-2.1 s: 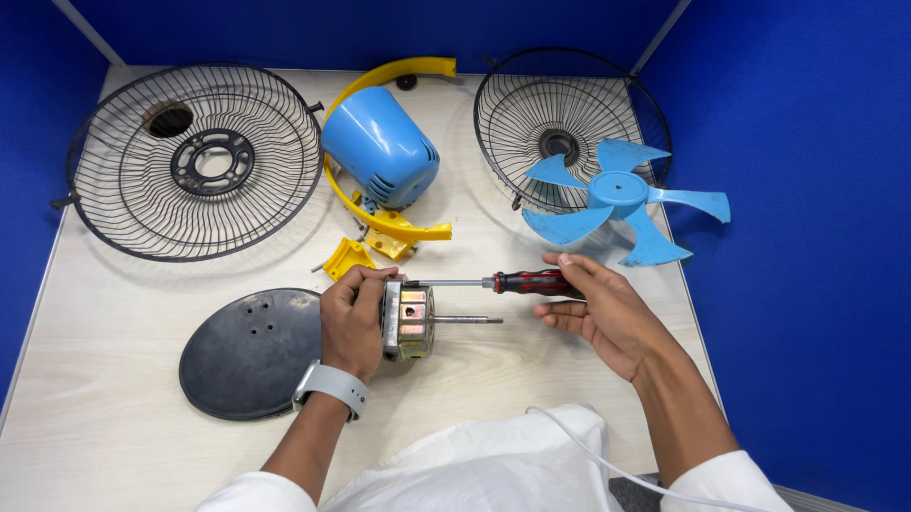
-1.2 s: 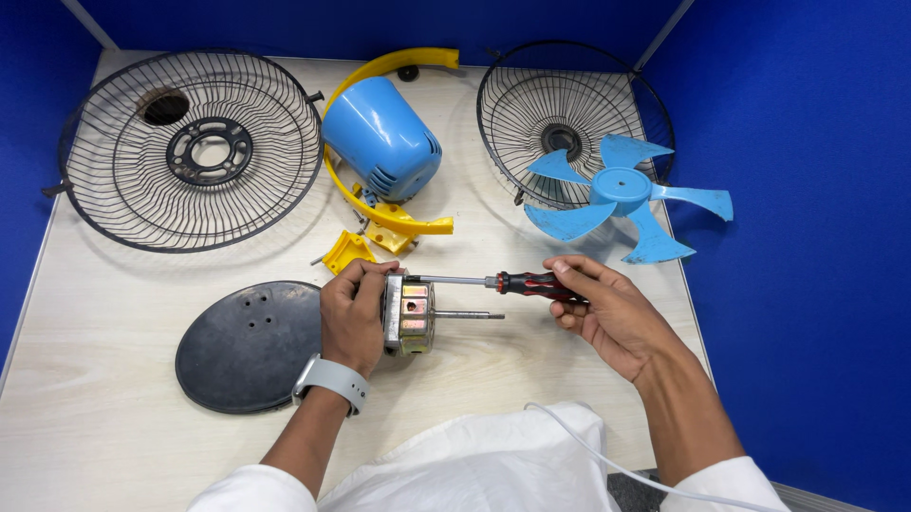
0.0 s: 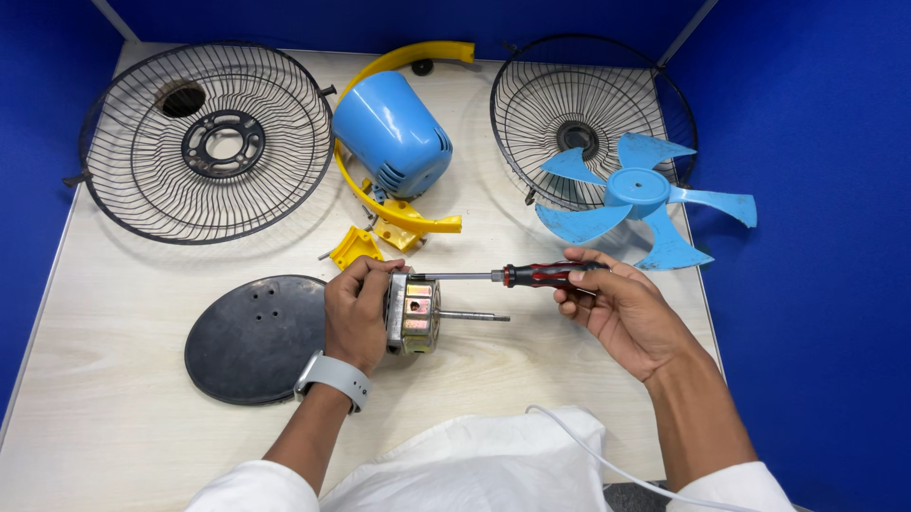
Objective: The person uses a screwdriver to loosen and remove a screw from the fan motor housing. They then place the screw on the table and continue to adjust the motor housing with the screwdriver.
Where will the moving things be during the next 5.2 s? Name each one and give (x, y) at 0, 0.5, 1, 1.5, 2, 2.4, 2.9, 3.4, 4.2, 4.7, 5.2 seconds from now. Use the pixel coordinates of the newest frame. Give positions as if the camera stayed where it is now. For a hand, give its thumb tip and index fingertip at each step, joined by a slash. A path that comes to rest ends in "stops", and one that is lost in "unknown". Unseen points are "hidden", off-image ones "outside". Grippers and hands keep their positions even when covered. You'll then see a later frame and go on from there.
right hand: (572, 274)/(562, 256) (574, 261)/(552, 264) (572, 277)/(554, 264) (570, 268)/(555, 282) (569, 285)/(556, 276) (572, 271)/(555, 293) (565, 295)/(556, 266) (573, 277)/(553, 278) (567, 283)/(552, 272) (585, 270)/(546, 283) (569, 282)/(555, 273)

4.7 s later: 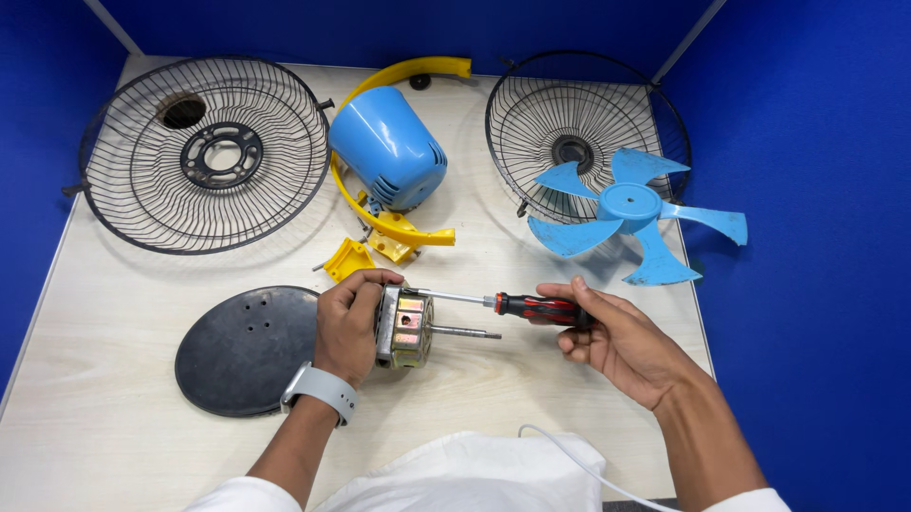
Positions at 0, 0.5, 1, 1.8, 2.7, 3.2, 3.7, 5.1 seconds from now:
left hand: (377, 282)/(403, 283) (375, 282)/(402, 283) (373, 279)/(398, 280) (374, 277)/(401, 277) (366, 280)/(376, 284) (360, 281)/(373, 283) (362, 282)/(370, 282) (369, 285)/(397, 283)
right hand: (577, 285)/(539, 297) (561, 296)/(548, 287) (562, 297)/(543, 288) (561, 291)/(539, 295) (560, 292)/(543, 283) (560, 292)/(538, 297) (558, 300)/(537, 292) (560, 292)/(543, 289)

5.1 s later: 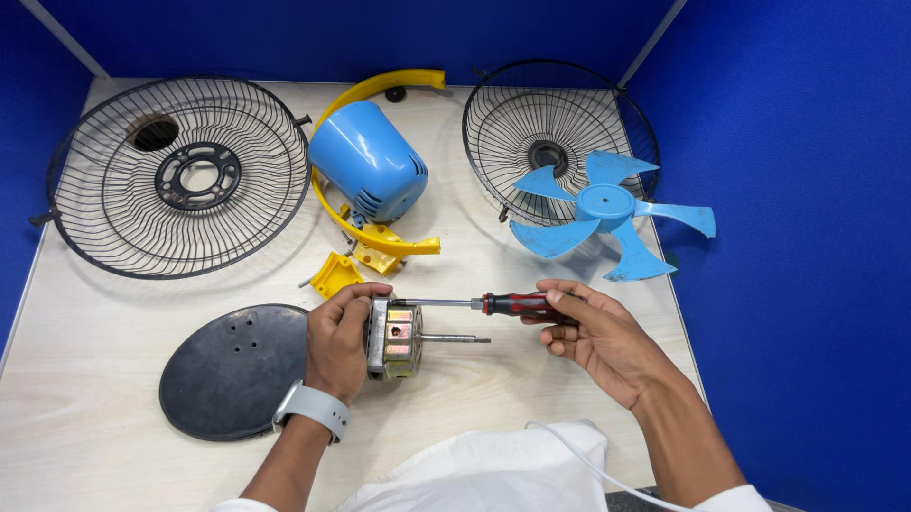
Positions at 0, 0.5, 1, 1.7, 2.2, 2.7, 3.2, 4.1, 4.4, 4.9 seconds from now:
right hand: (553, 294)/(535, 293) (568, 263)/(541, 289) (556, 318)/(526, 293) (553, 300)/(536, 299) (556, 278)/(534, 299) (547, 309)/(540, 295) (560, 275)/(528, 316) (550, 285)/(536, 278) (555, 296)/(531, 310) (550, 300)/(543, 289)

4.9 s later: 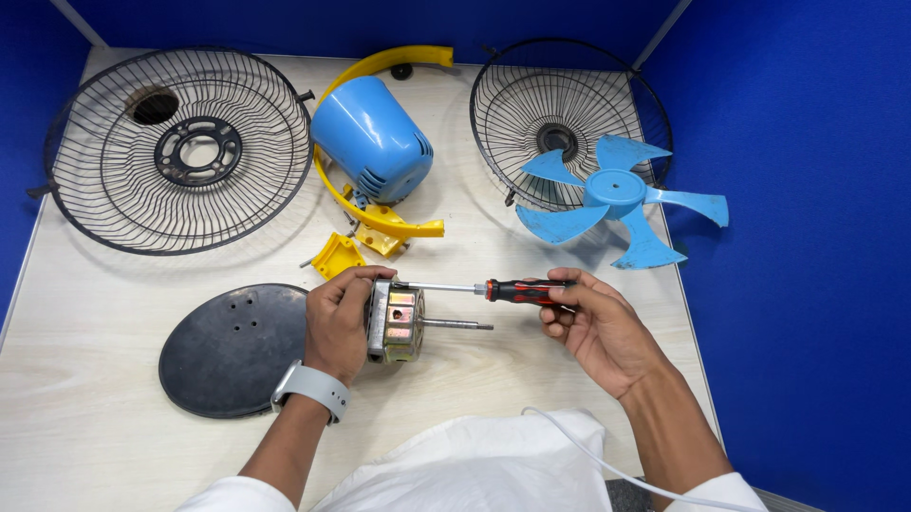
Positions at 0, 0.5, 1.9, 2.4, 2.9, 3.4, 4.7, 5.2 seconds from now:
left hand: (365, 279)/(397, 276) (365, 279)/(396, 278) (363, 278)/(371, 280) (364, 278)/(366, 278) (362, 277)/(364, 281) (361, 278)/(365, 279) (362, 275)/(392, 269) (362, 276)/(394, 277)
right hand: (556, 286)/(549, 275) (558, 285)/(538, 284) (563, 259)/(527, 285) (550, 299)/(533, 281) (555, 291)/(536, 285) (572, 268)/(534, 293) (555, 301)/(538, 277) (566, 286)/(539, 280)

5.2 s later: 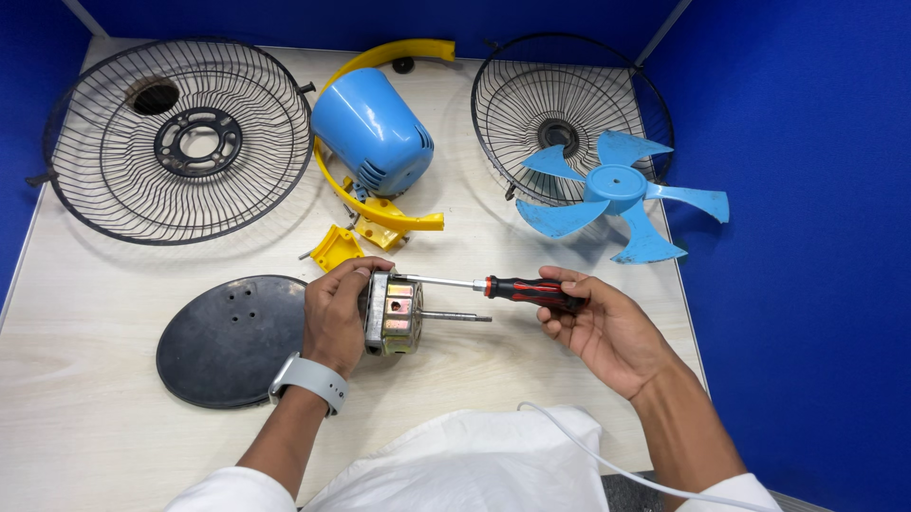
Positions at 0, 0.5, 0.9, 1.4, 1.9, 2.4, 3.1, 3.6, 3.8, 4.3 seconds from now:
left hand: (363, 269)/(395, 271) (363, 268)/(394, 268) (362, 268)/(396, 268) (362, 269)/(396, 270) (359, 270)/(392, 269) (347, 272)/(390, 268) stops
right hand: (568, 282)/(541, 276) (556, 277)/(535, 281) (558, 290)/(537, 269) (563, 273)/(540, 273) (563, 287)/(546, 265) (553, 278)/(550, 254) (561, 284)/(549, 263) (560, 262)/(537, 264) (561, 277)/(539, 269) (569, 264)/(557, 265)

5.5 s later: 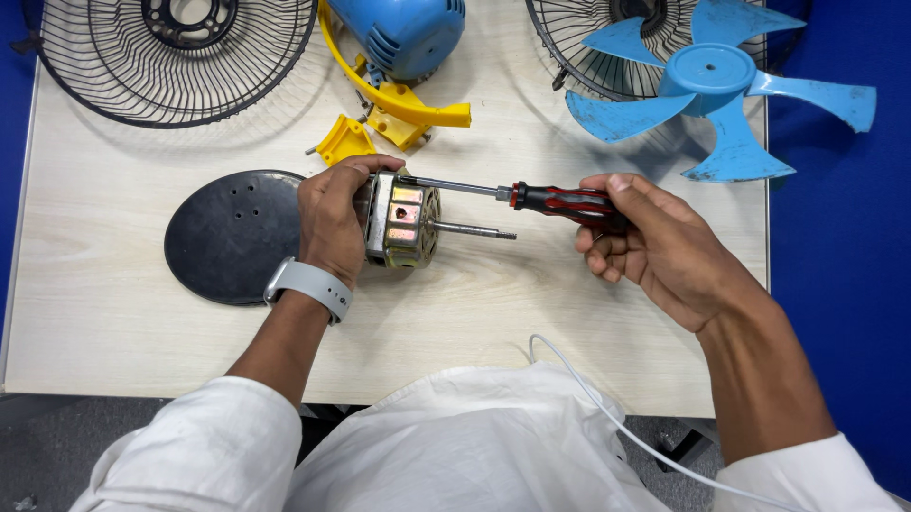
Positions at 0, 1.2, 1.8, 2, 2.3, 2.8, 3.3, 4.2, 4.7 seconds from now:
red and black screwdriver: (528, 196) (532, 187) (532, 189) (531, 193) (537, 190) (554, 190) (552, 193) (559, 208) (560, 199)
metal fan motor with shaft: (400, 220) (394, 221) (393, 222) (391, 221) (392, 220) (411, 202) stops
left hand: (359, 164)/(403, 166) (362, 166)/(374, 156) (361, 163)/(371, 161) (357, 156)/(366, 160) (367, 157)/(375, 160) (369, 142)/(366, 142) (360, 124)/(361, 112) (346, 286)/(322, 275) (354, 302)/(337, 292)
right hand: (608, 173)/(570, 189) (602, 191)/(596, 175) (592, 216)/(600, 169) (594, 215)/(600, 180) (601, 206)/(607, 179) (615, 212)/(622, 191) (611, 216)/(620, 195) (622, 225)/(623, 213) (622, 220)/(625, 212)

